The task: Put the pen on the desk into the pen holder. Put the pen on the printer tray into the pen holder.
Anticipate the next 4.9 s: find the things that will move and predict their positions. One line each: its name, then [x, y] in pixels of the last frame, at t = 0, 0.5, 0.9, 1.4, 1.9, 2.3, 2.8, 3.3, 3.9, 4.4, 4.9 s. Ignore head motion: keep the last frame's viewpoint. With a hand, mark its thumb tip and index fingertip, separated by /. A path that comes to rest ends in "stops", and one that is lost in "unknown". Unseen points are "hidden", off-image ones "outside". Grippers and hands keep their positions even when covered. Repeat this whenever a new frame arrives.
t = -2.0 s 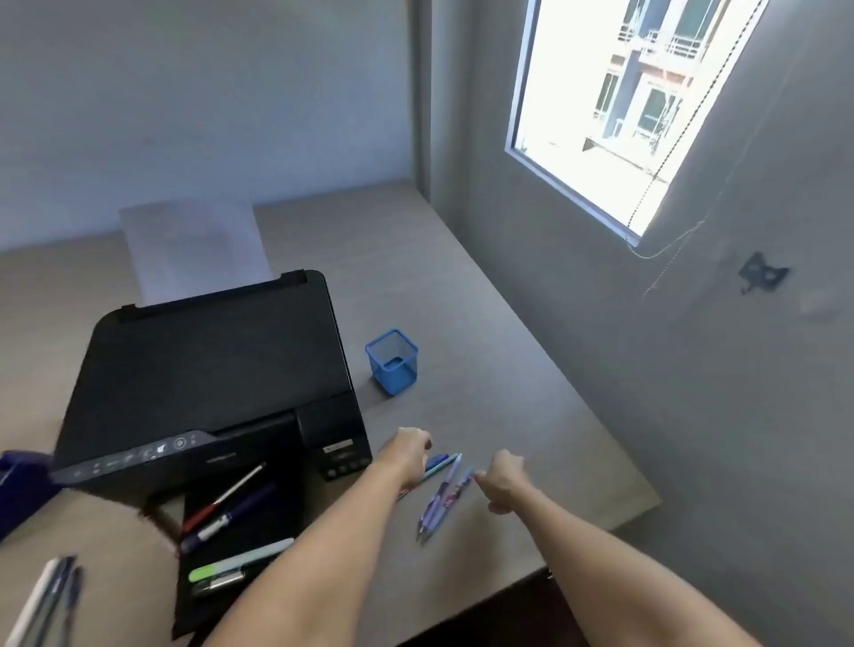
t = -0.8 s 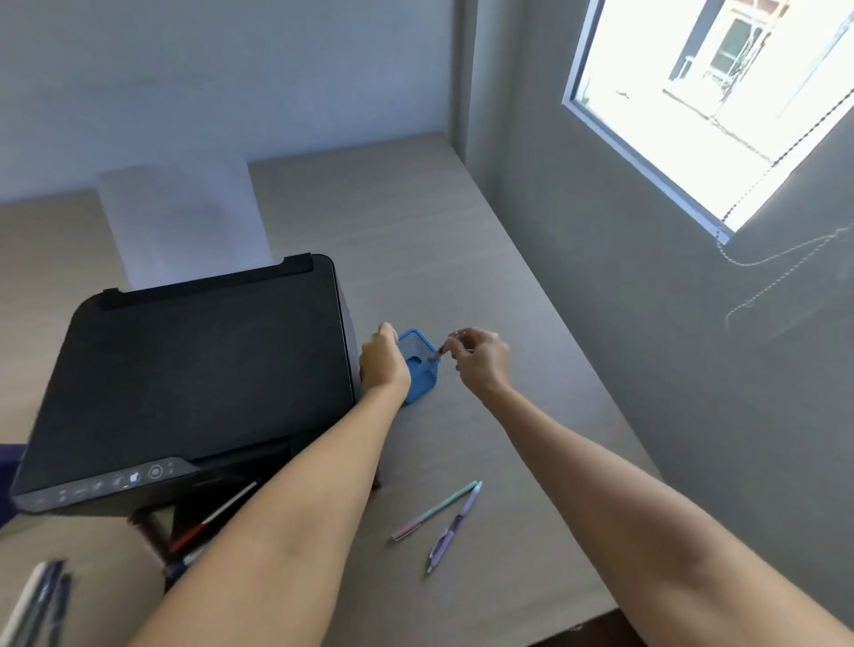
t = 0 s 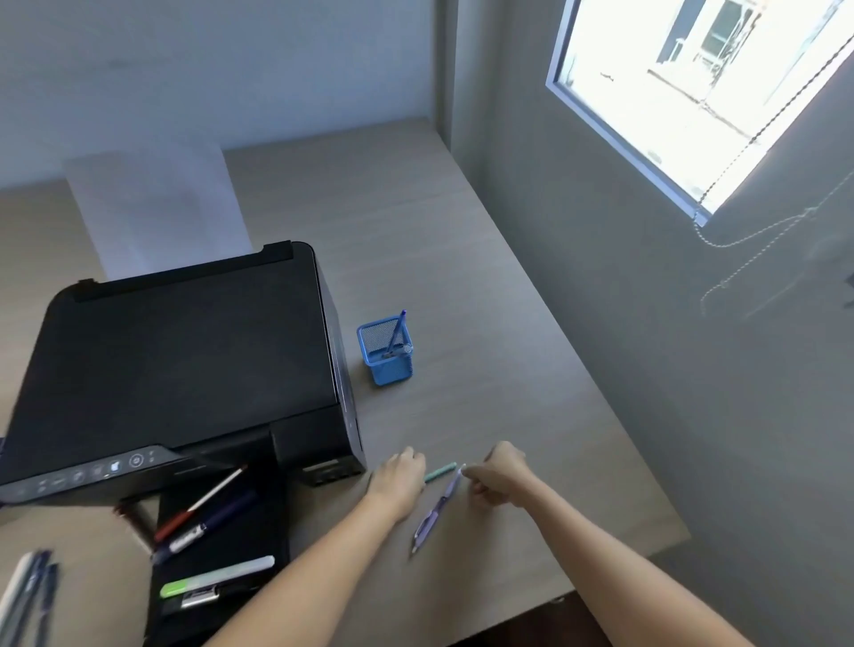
teal and pink pen: [435, 474] [359, 312] hidden hidden hidden hidden hidden hidden hidden hidden hidden
lavender pen: [436, 510] [445, 426] [428, 326] hidden hidden hidden hidden hidden hidden hidden hidden
red and white pen: [198, 504] [198, 504] [198, 504] [197, 503] [197, 502] [111, 527] [230, 355] [312, 357] [376, 359] stops
white pen with green cap: [218, 576] [218, 576] [218, 576] [218, 576] [218, 576] [192, 580] [359, 391] [370, 370] [380, 351] [380, 351] hidden
blue marker: [203, 527] [203, 527] [203, 527] [203, 527] [203, 527] [203, 527] hidden hidden [196, 508] [178, 521] [304, 343]
black marker: [205, 596] [205, 596] [205, 596] [205, 596] [205, 596] [205, 596] [205, 596] [205, 596] [205, 596] [280, 536] [423, 333]
left hand: [418, 480]/[412, 466] [363, 318]/[364, 319] [375, 338]/[372, 332] [216, 523]/[224, 522] [153, 517]/[170, 527] [55, 561]/[60, 558] [182, 382]/[179, 368] [344, 339]/[354, 338] [166, 541]/[161, 518] [127, 552]/[136, 533] [269, 357]/[274, 338]
right hand: [467, 476]/[478, 485] [467, 393]/[464, 412] [439, 323]/[432, 323] [376, 437]/[372, 445] [281, 539]/[280, 539] [236, 558]/[244, 539] [396, 400]/[404, 404] [426, 328]/[415, 328] [264, 575]/[265, 552] [320, 535]/[328, 526] [454, 346]/[457, 340]

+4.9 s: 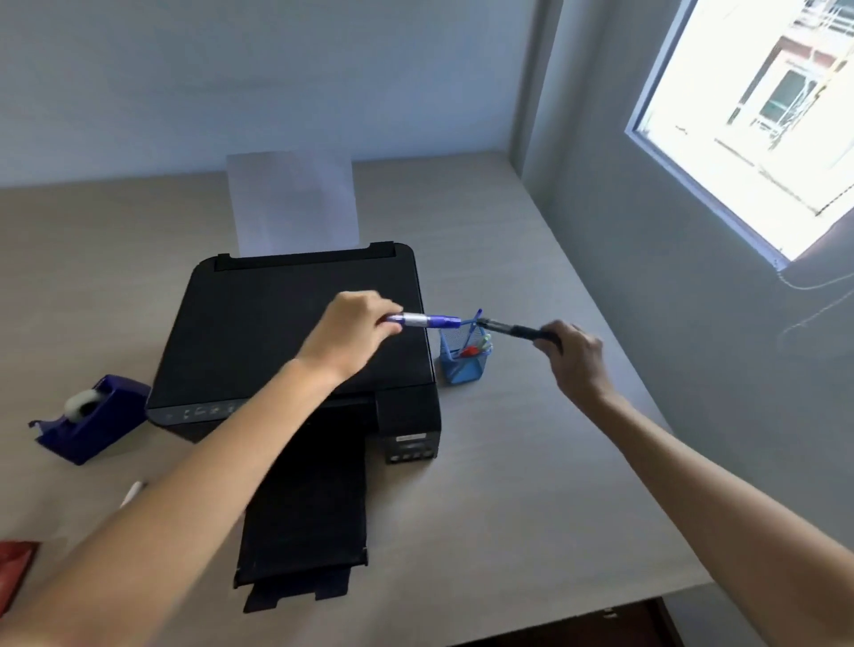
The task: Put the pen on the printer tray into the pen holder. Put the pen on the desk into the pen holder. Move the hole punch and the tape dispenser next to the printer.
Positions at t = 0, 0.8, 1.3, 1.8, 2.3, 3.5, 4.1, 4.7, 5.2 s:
blue marker: [424, 320] [454, 342] [454, 342] [454, 342] [454, 342] [454, 342] hidden hidden hidden
black marker: [515, 331] [473, 336] stops
red marker: [223, 474] [223, 474] [223, 474] [195, 485] [168, 496] [515, 291] [479, 323] stops
white pen: [133, 492] [133, 492] [133, 492] [104, 489] [78, 515] [446, 285] hidden hidden hidden
blue ballpoint pen: [132, 531] [132, 531] [132, 531] [132, 531] [84, 510] [456, 285] hidden hidden hidden
dark blue ballpoint pen: [148, 537] [148, 537] [148, 537] [148, 537] [144, 554] [512, 282] hidden hidden hidden
left hand: [395, 328]/[398, 314] [415, 334]/[419, 302] [77, 518]/[87, 509] [84, 531]/[94, 520] [64, 539]/[65, 544] [464, 287]/[470, 283] [457, 299]/[464, 307] [300, 248]/[304, 249] outside
right hand: [542, 346]/[544, 342] [474, 292]/[456, 273] [148, 443]/[142, 447] [214, 474]/[218, 457] [140, 520]/[157, 518] [510, 277]/[513, 279] [486, 290]/[475, 305] [378, 230]/[370, 238] [73, 384]/[78, 362]

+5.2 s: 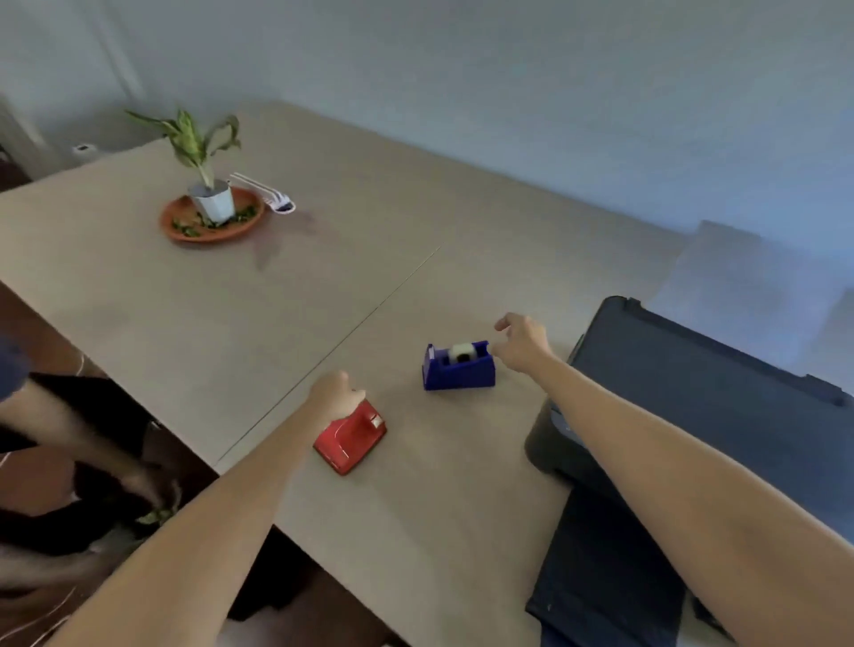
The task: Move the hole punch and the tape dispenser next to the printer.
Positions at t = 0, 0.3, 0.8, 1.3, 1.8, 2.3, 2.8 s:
red hole punch: [351, 436] [350, 430] [355, 400] [571, 373] outside outside [842, 631]
blue tape dispenser: [459, 367] [454, 364] [453, 372] [712, 309] outside outside outside
left hand: [361, 392]/[345, 389] [350, 415]/[348, 418] [349, 381]/[354, 380] [565, 349]/[582, 350] outside outside outside/[831, 606]
right hand: [495, 347]/[499, 330] [478, 377]/[477, 342] [453, 384]/[467, 370] [714, 335]/[746, 323] outside outside outside

